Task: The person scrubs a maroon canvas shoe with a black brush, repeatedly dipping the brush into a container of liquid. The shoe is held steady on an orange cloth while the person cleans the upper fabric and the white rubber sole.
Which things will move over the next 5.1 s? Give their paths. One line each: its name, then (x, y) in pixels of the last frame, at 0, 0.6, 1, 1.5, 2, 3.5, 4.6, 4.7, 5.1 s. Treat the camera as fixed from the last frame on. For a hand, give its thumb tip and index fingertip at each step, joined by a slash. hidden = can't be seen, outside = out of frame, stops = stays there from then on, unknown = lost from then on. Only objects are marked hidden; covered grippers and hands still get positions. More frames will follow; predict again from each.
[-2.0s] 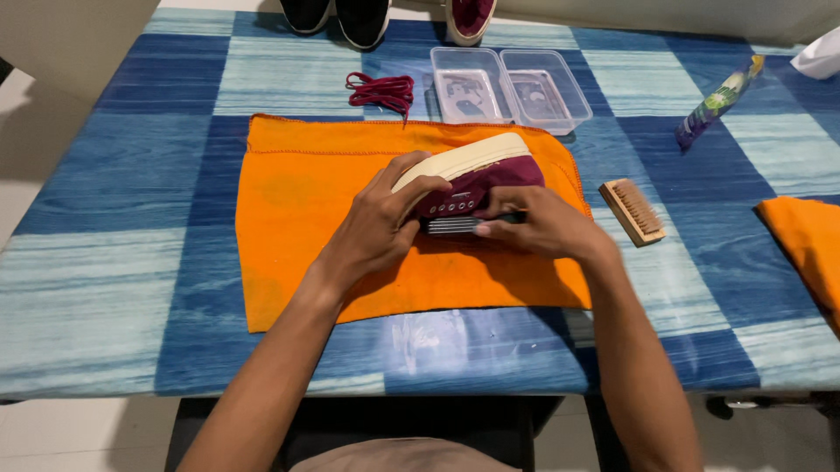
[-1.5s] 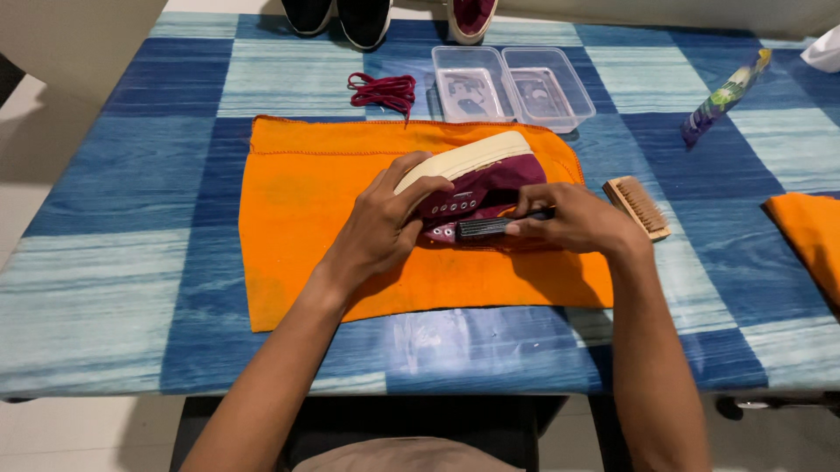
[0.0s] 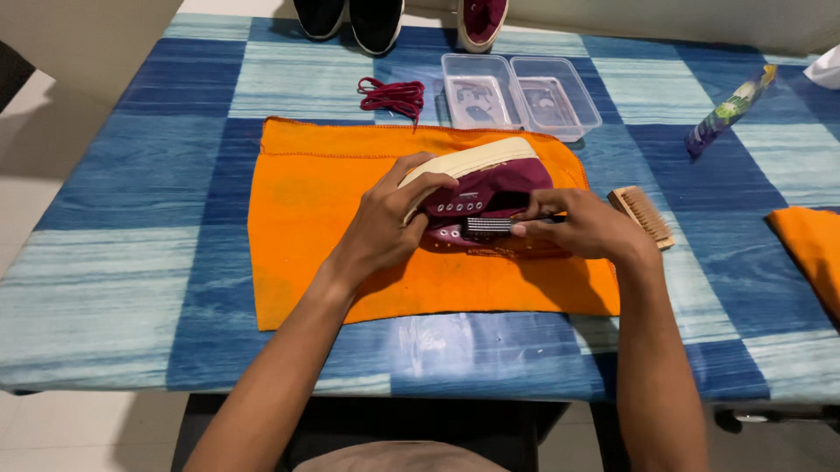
black scrubbing brush: (514, 226) (486, 226) (496, 228) (525, 226) (529, 228) (503, 220) (510, 210) (523, 206) (520, 209)
left hand: (414, 216)/(457, 185) (414, 216)/(457, 186) (422, 220)/(457, 188) (420, 217)/(457, 185) (424, 221)/(459, 187) (428, 213)/(459, 202) (444, 199)/(442, 197) stops
right hand: (521, 234)/(527, 229) (489, 238)/(493, 228) (502, 237)/(508, 227) (536, 237)/(540, 230) (541, 238)/(543, 226) (512, 228)/(520, 222) (511, 220)/(522, 216) (532, 210)/(540, 212) (525, 216)/(533, 218)

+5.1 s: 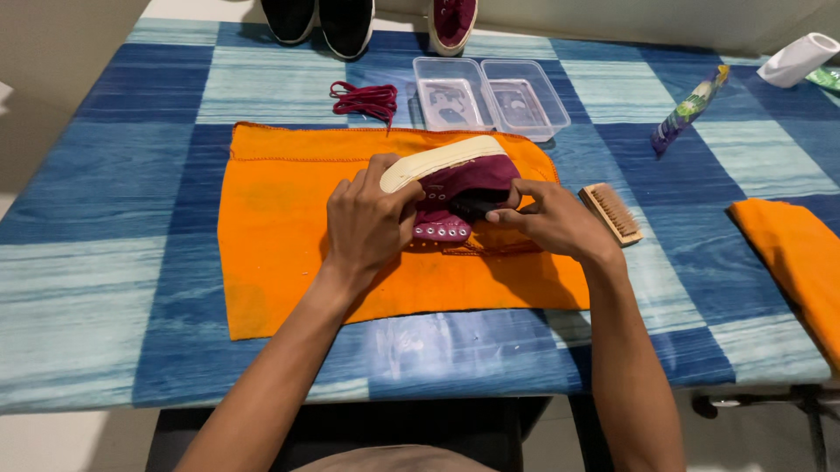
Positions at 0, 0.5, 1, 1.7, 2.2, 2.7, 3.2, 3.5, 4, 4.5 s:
black scrubbing brush: (493, 210) (498, 212) (475, 224) (472, 227) (498, 206) (489, 216) (484, 226) (504, 228) (501, 216) (489, 226)
left hand: (414, 197)/(413, 199) (418, 197)/(415, 198) (417, 198)/(416, 198) (419, 201)/(417, 200) (420, 201)/(417, 200) (419, 202)/(418, 200) (418, 200)/(417, 202) (419, 200)/(418, 201) (406, 210)/(416, 207) (402, 218)/(417, 207)
right hand: (498, 216)/(506, 218) (503, 220)/(514, 218) (478, 223)/(488, 222) (476, 226)/(489, 226) (504, 212)/(517, 213) (498, 224)/(505, 218) (489, 236)/(501, 231) (512, 238)/(520, 236) (508, 225)/(510, 220) (495, 237)/(500, 231)

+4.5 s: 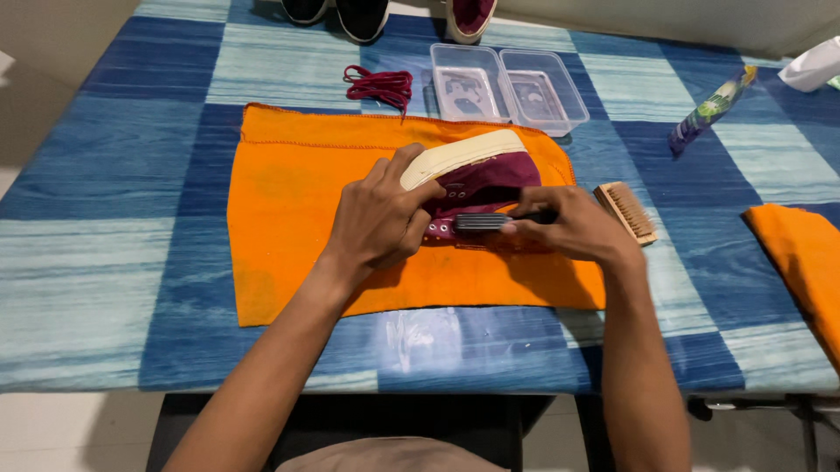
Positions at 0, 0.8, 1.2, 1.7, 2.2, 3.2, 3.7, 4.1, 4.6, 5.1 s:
black scrubbing brush: (504, 222) (507, 224) (512, 226) (524, 220) (520, 219) (497, 221) (482, 222) (477, 216) (491, 229) (520, 219)
right hand: (510, 233)/(514, 228) (513, 233)/(515, 226) (519, 234)/(521, 226) (533, 232)/(533, 223) (526, 230)/(527, 220) (502, 231)/(498, 220) (488, 230)/(484, 221) (479, 223)/(478, 213) (498, 240)/(496, 226) (530, 225)/(526, 214)

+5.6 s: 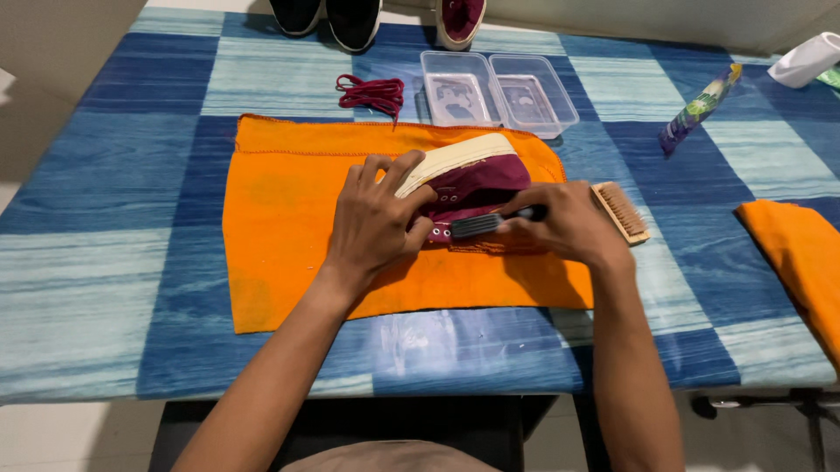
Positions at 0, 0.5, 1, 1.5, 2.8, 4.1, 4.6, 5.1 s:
black scrubbing brush: (497, 220) (487, 226) (553, 160) (499, 101) (465, 92) (488, 210) (501, 201) (483, 211)
left hand: (419, 216)/(424, 201) (417, 215)/(426, 200) (417, 215)/(424, 198) (415, 209)/(421, 197) (414, 208)/(423, 196) (420, 188)/(425, 190) stops
right hand: (506, 226)/(498, 218) (497, 233)/(488, 224) (555, 162)/(555, 151) (506, 111)/(500, 88) (473, 94)/(461, 95) (484, 212)/(478, 196) (501, 201)/(501, 197) (478, 208)/(478, 202)

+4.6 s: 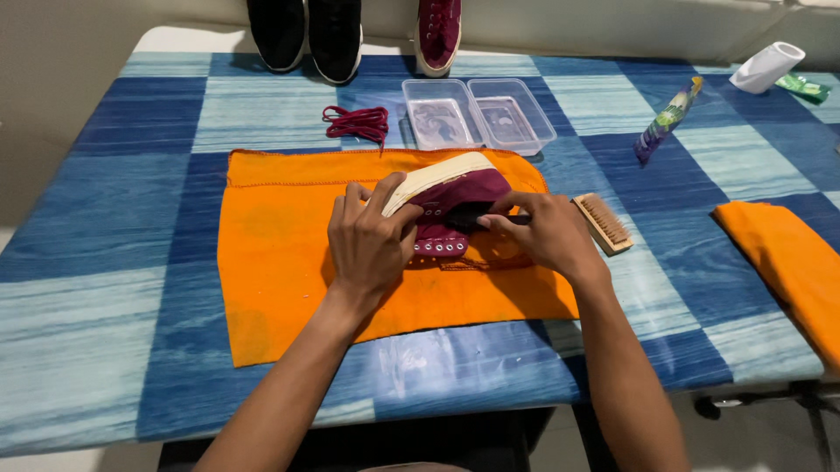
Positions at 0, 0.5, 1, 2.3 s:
black scrubbing brush: (488, 220) (472, 232) (489, 221) (480, 233)
right hand: (488, 221)/(488, 217) (466, 229)/(466, 223) (485, 226)/(489, 220) (474, 233)/(472, 221)

